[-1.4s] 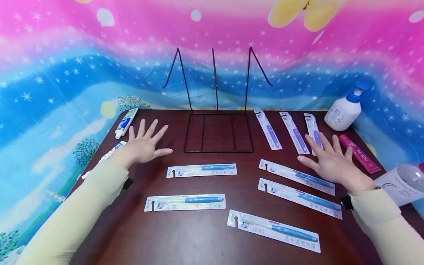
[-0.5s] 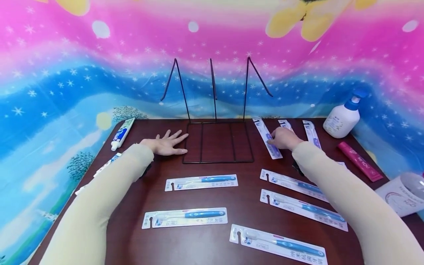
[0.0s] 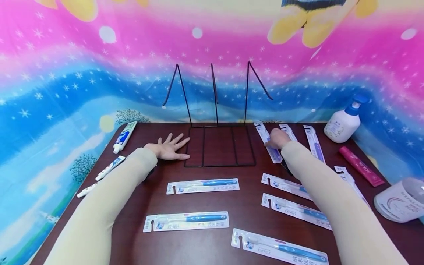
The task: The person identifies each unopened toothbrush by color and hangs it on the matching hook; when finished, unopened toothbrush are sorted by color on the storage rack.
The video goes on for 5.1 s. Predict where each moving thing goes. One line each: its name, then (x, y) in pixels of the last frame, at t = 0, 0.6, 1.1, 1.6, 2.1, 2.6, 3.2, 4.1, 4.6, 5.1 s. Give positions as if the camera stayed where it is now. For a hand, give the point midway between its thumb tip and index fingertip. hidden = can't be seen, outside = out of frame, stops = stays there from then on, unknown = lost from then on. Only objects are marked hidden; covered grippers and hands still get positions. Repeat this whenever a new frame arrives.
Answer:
packaged purple toothbrush: (268, 142) (276, 137) (295, 126) (275, 125) (265, 119) (255, 97) (251, 93) stops
packaged purple toothbrush: (289, 135) (289, 135) (289, 135) (289, 135) (289, 135) (289, 135) (289, 135) (289, 135) (289, 135) (295, 145)
right hand: (265, 144) (273, 139) (283, 130) (266, 130) (258, 123) (249, 100) (245, 98) (247, 100) (282, 119) (292, 144)

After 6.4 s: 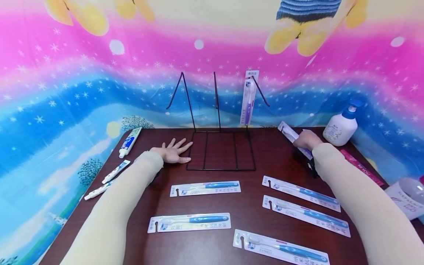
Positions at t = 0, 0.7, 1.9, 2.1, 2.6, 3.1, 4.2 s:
packaged purple toothbrush: (295, 140) (298, 121) (270, 131) (268, 129) (260, 114) (253, 105) (251, 103)
right hand: (295, 142) (290, 123) (264, 134) (262, 132) (254, 114) (248, 106) (245, 108)

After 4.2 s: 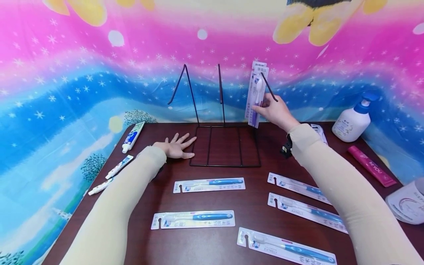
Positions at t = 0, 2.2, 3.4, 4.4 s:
packaged purple toothbrush: (320, 135) (323, 131) (279, 129) (263, 106)
right hand: (251, 103) (315, 127) (273, 130) (257, 102)

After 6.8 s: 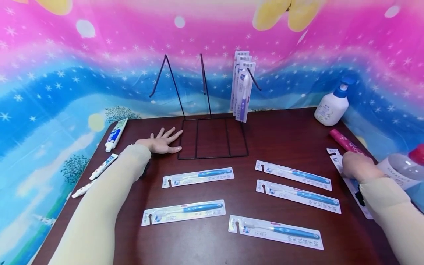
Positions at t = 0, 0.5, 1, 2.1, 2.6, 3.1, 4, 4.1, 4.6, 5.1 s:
packaged blue toothbrush: hidden (345, 184) (336, 165) (251, 131) (210, 124) (206, 117) (201, 87) stops

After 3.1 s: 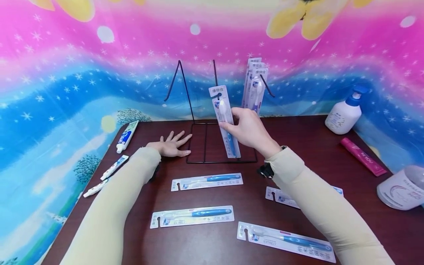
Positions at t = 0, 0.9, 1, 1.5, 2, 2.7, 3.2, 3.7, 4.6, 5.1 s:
packaged blue toothbrush: (225, 122) (217, 91) stops
packaged blue toothbrush: (338, 191) (338, 191) (338, 191) (338, 191) (338, 191) (338, 191) (338, 191) (338, 191) (299, 169) (272, 143)
right hand: (218, 121) (210, 90) (209, 90) (208, 90) (220, 100) (242, 128) (266, 156) (293, 178) (292, 169) (263, 146)

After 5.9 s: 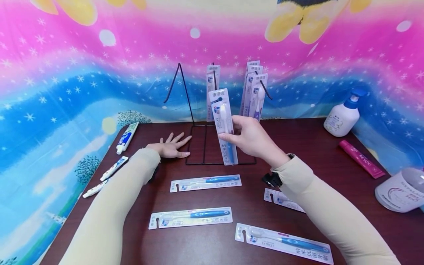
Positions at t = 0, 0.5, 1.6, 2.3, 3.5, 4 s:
packaged blue toothbrush: (224, 127) (222, 125) (215, 104) (215, 101) stops
right hand: (217, 130) (215, 127) (209, 105) (209, 103) (228, 131) (272, 182)

